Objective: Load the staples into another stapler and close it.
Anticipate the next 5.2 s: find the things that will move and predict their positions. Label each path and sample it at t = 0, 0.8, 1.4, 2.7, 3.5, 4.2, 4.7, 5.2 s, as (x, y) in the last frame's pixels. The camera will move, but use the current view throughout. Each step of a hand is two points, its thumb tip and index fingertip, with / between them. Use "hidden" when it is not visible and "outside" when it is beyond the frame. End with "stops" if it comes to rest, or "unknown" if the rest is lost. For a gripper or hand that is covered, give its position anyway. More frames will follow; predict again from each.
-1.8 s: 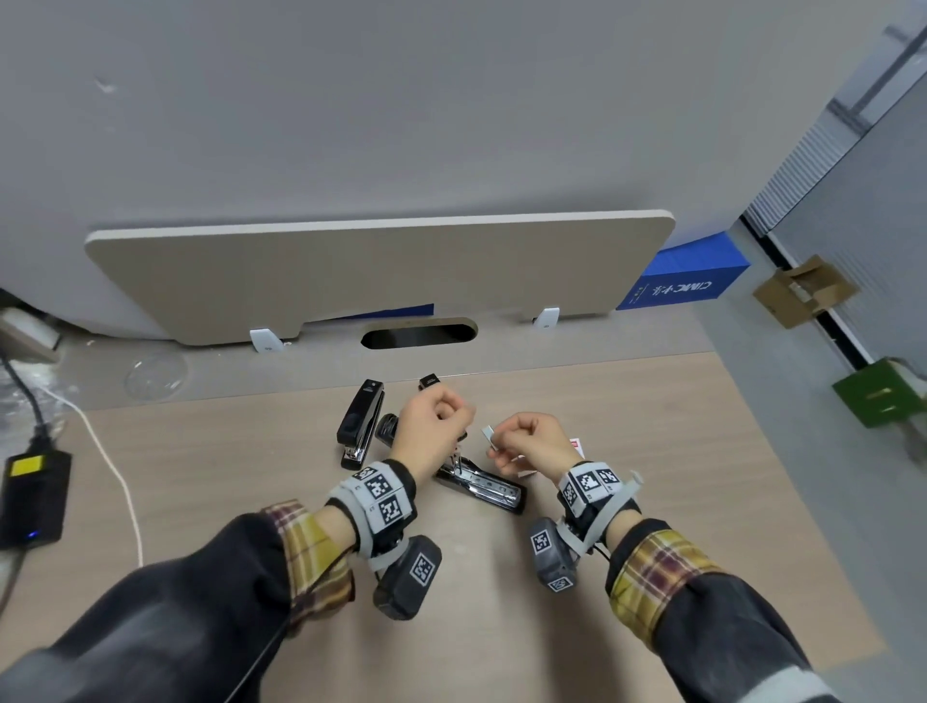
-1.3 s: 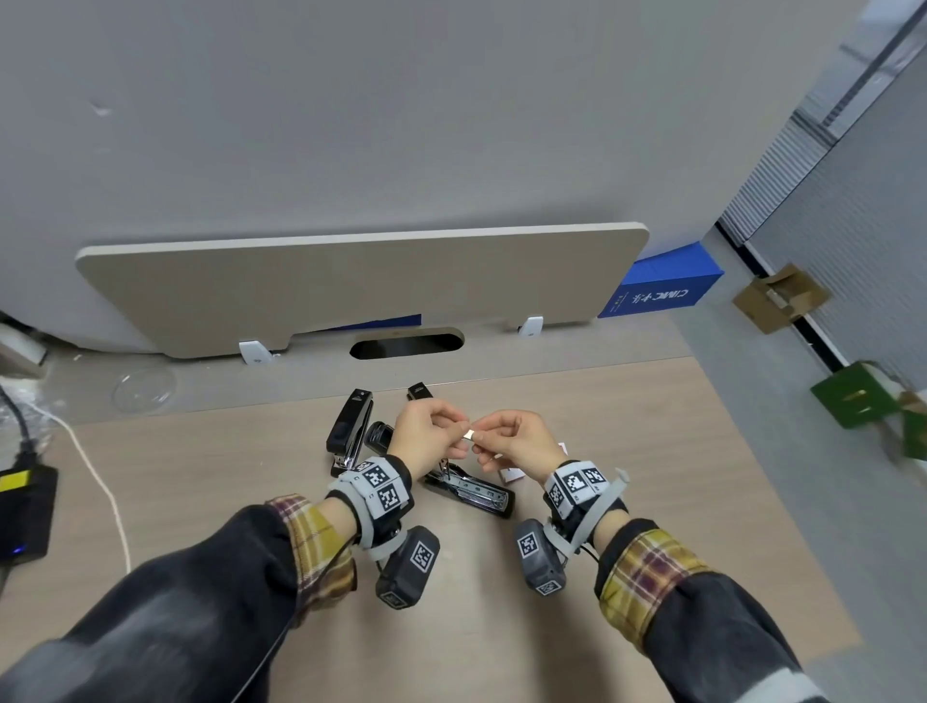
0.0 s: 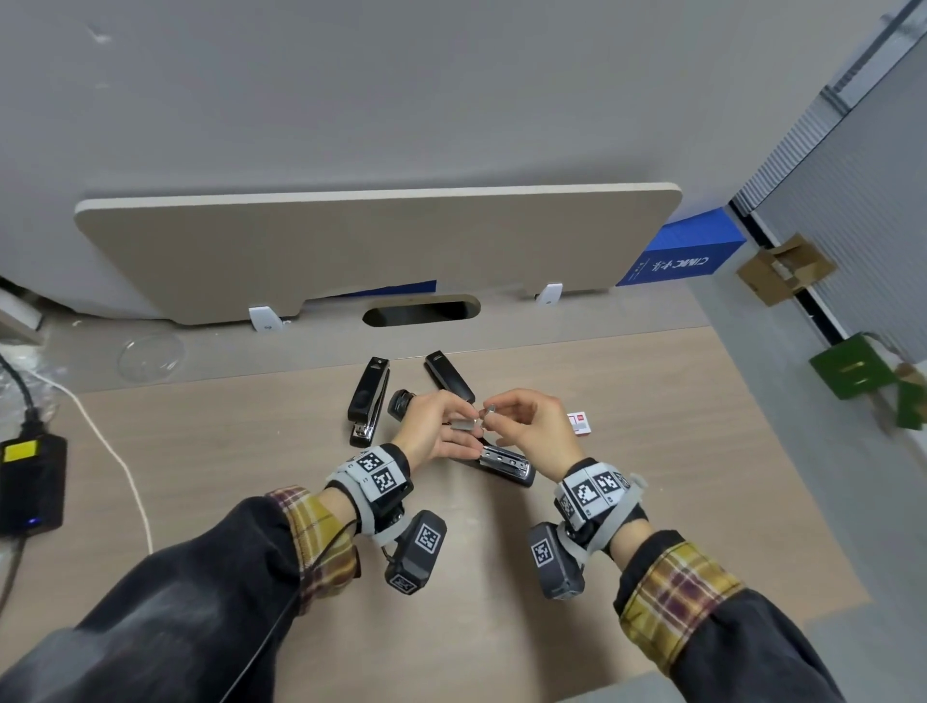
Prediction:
strip of staples: (479, 417) (497, 454) (502, 459) (513, 445) (508, 451) (487, 451) stops
left hand: (462, 411)/(477, 417) (477, 465)/(481, 483) (485, 469)/(492, 484) (495, 460)/(518, 443) (496, 475)/(520, 450) (473, 475)/(482, 466) stops
right hand: (487, 419)/(485, 409) (515, 460)/(511, 453) (518, 467)/(513, 460) (508, 462)/(513, 442) (523, 452)/(512, 440) (499, 461)/(495, 455) stops

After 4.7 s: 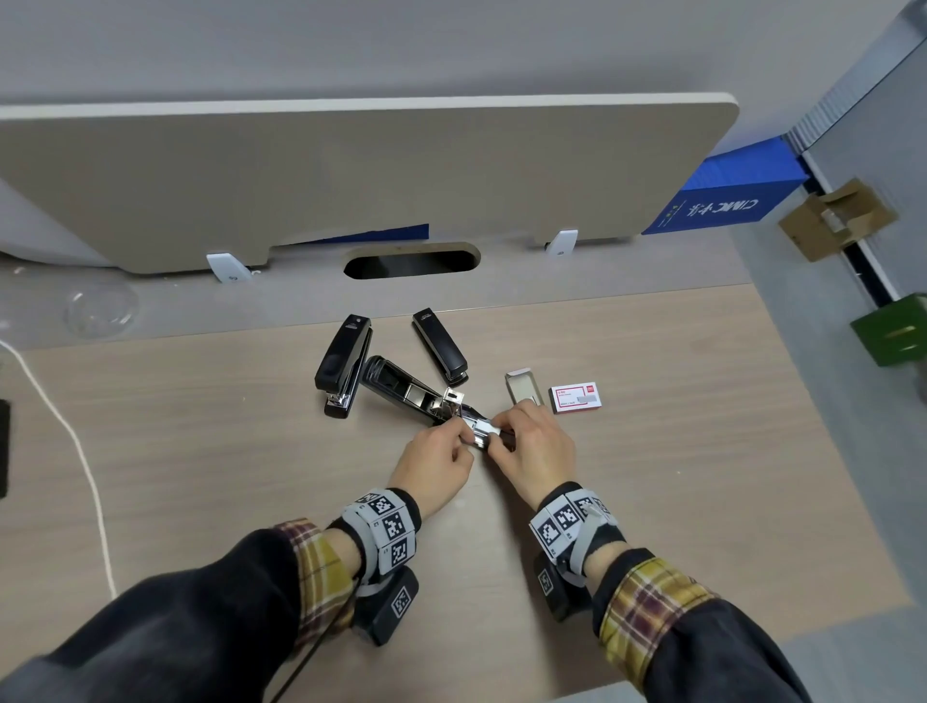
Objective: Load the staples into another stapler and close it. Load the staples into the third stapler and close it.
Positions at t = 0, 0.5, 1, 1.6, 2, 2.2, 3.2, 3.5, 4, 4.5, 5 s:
gray-topped stapler: (442, 407) (442, 407) (441, 408) (459, 413) (497, 428) (496, 428) (425, 426) (410, 421) (414, 406) (394, 347) (398, 347)
black stapler with sliding magazine: (343, 364) (343, 364) (343, 364) (343, 364) (343, 364) (343, 364) (343, 364) (343, 364) (351, 338) (352, 353) (353, 379)
small black stapler: (440, 346) (440, 346) (440, 346) (440, 346) (440, 346) (440, 346) (440, 346) (440, 346) (440, 346) (424, 323) (424, 328)
left hand: (462, 455)/(472, 447) (462, 452)/(472, 447) (459, 457)/(471, 453) (428, 409)/(417, 369) (464, 423)/(482, 398) (473, 436)/(490, 397) (435, 460)/(407, 440) (394, 455)/(383, 427) (345, 351)/(349, 346) (357, 360)/(340, 335) (343, 350)/(353, 330)
right hand: (491, 439)/(495, 434) (495, 441)/(495, 433) (497, 456)/(480, 434) (523, 447)/(525, 436) (542, 442)/(529, 432) (539, 441)/(528, 429) (479, 412)/(477, 412) (438, 429)/(427, 375) (413, 416)/(437, 411) (385, 352)/(421, 342) (390, 336)/(430, 328)

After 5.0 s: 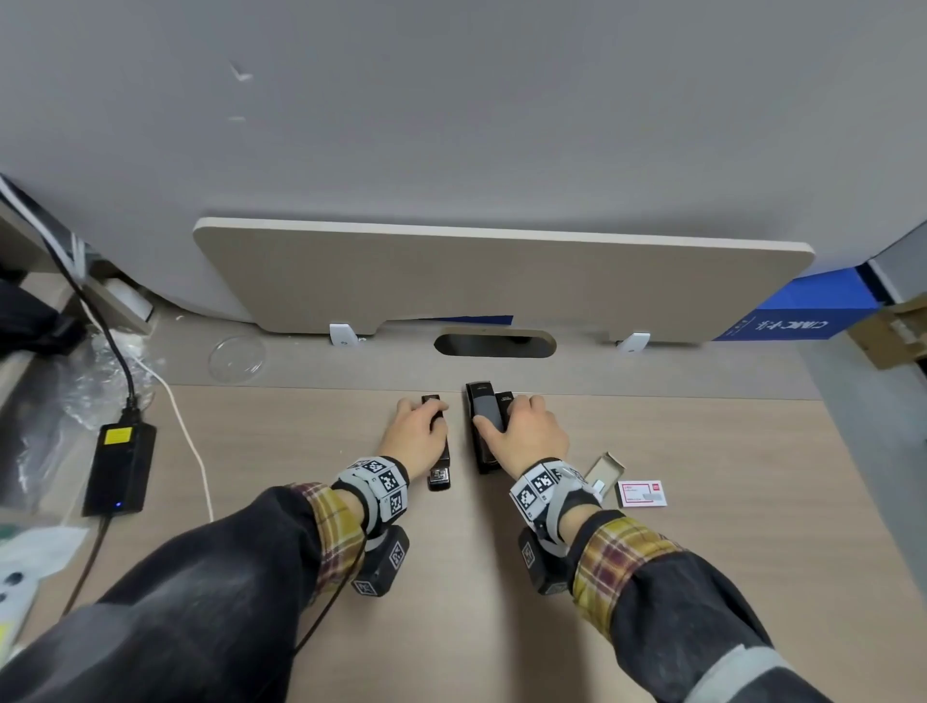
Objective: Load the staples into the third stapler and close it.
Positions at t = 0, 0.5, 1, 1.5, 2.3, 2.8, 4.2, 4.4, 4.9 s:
black stapler with sliding magazine: (436, 446) (464, 493) (526, 514) (535, 510) (519, 524) (519, 526) (542, 528) (549, 524) (566, 529)
small black stapler: (505, 409) (520, 429) stops
left hand: (439, 423)/(447, 405) (463, 498)/(458, 478) (537, 530)/(518, 504) (554, 519)/(523, 496) (484, 544)/(479, 522) (475, 523)/(478, 522) (531, 546)/(531, 524) (533, 532)/(534, 514) (568, 544)/(564, 522)
right hand: (481, 417)/(514, 412) (531, 473)/(525, 475) (551, 535)/(558, 522) (543, 543)/(547, 513) (564, 535)/(557, 517) (558, 519)/(542, 511) (569, 534)/(572, 528) (601, 537)/(606, 532) (623, 484)/(612, 478)

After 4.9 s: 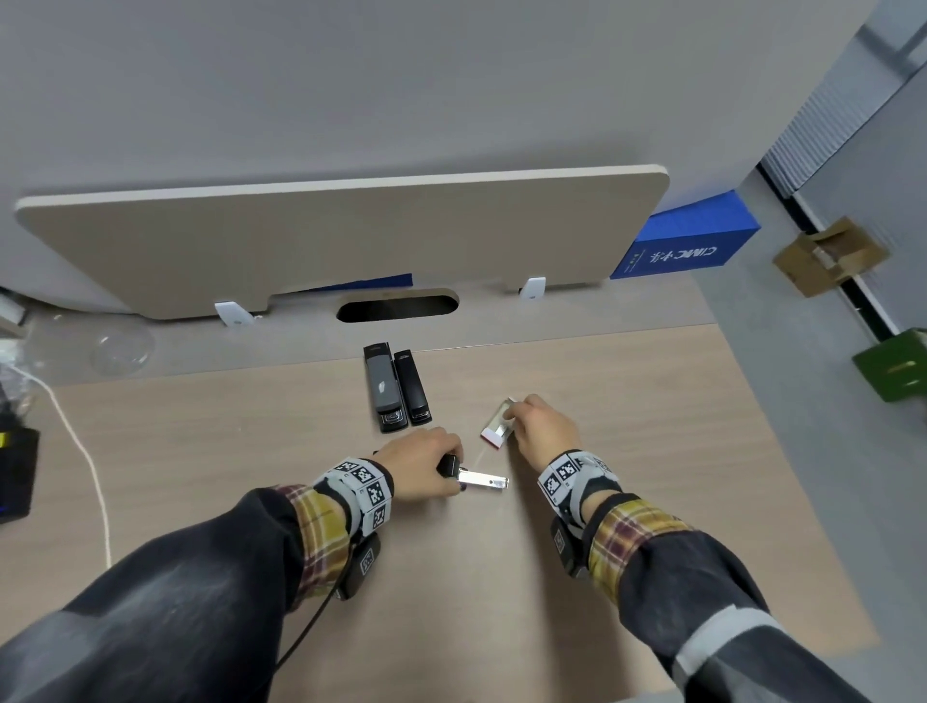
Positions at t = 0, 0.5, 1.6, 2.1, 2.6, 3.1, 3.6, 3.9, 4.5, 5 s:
staple box inner tray: (500, 423) (492, 433) (505, 444) stops
strip of staples: hidden hidden (485, 411) (476, 416) (472, 429) (470, 439) stops
left hand: (456, 484)/(457, 465) (465, 439)/(456, 450) (482, 414)/(485, 407) (466, 418)/(468, 413) (453, 427)/(466, 427) (454, 436)/(467, 438) stops
right hand: (517, 423)/(508, 418) (502, 433)/(489, 425) (493, 408)/(489, 414) (479, 420)/(490, 422) (503, 461)/(495, 457) (502, 482)/(497, 471) (491, 484)/(488, 478) (498, 480)/(493, 480) (507, 492)/(483, 482) (506, 481)/(495, 469)

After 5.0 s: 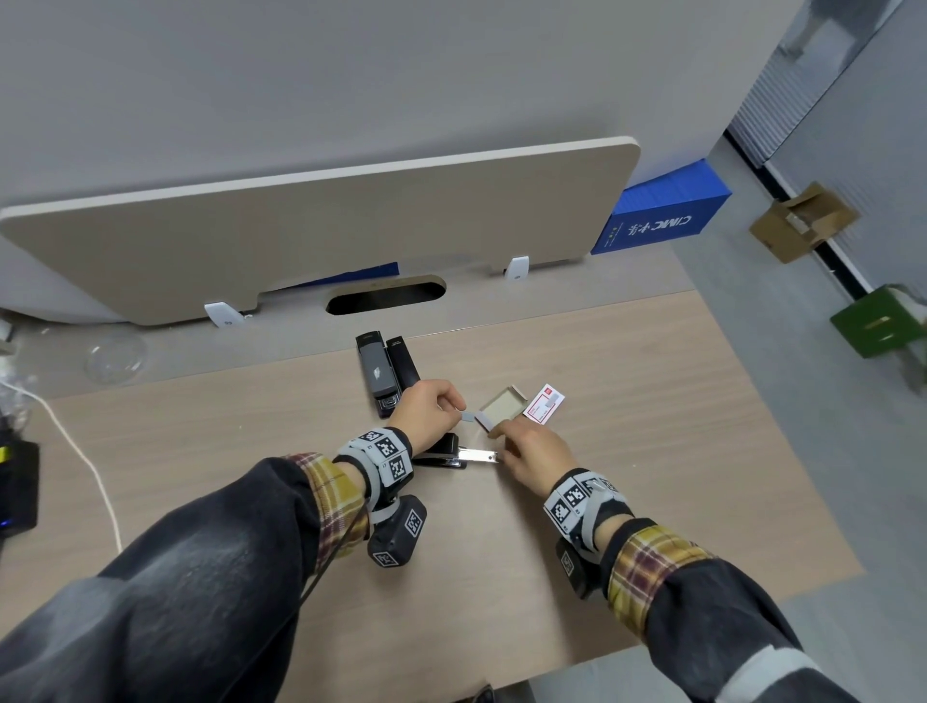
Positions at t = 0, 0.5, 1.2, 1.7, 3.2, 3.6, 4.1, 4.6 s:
strip of staples: (469, 416) (470, 416) (472, 417) (472, 420) (485, 434) (473, 453) (465, 457) (464, 456)
left hand: (450, 416)/(464, 414) (454, 413)/(467, 413) (453, 415)/(467, 416) (453, 419)/(467, 419) (475, 435)/(478, 425) (453, 420)/(458, 426) (470, 448)/(459, 442) (467, 450)/(461, 443)
right hand: (504, 452)/(493, 442) (495, 450)/(499, 448) (493, 458)/(494, 452) (493, 461)/(498, 459) (483, 443)/(487, 433) (478, 454)/(484, 451) (472, 457)/(480, 456) (471, 458)/(478, 457)

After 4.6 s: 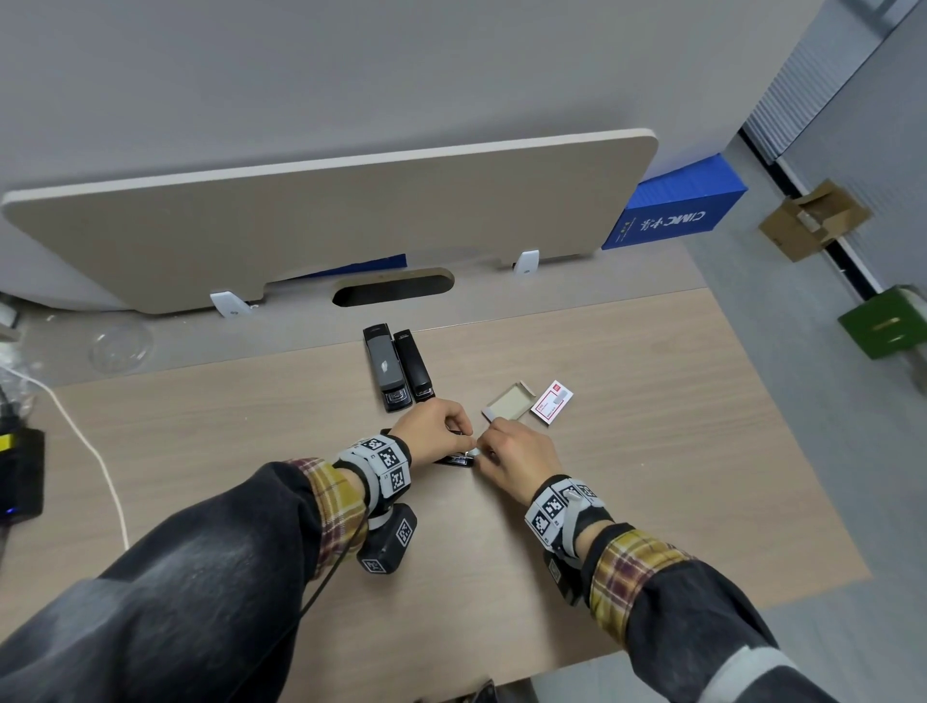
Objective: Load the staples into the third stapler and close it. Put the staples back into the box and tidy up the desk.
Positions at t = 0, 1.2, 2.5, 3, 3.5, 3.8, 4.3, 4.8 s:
black stapler with sliding magazine: (449, 458) (444, 446) (431, 429) (411, 456) (355, 425) (346, 401) (356, 361) (356, 358)
staple box inner tray: (508, 404) (508, 404) (508, 404) (508, 404) (508, 404) (508, 404) (492, 403) (483, 421)
left hand: (475, 446)/(469, 438) (426, 452)/(438, 439) (429, 445)/(415, 430) (381, 444)/(403, 440) (372, 391)/(352, 434) (356, 384)/(349, 403) (364, 340)/(346, 356) (417, 362)/(412, 372)
right hand: (479, 454)/(486, 453) (512, 466)/(523, 459) (471, 437)/(461, 442) (458, 428)/(446, 423) (406, 383)/(401, 392) (403, 369)/(398, 372) (485, 390)/(508, 369) (486, 446)/(483, 400)

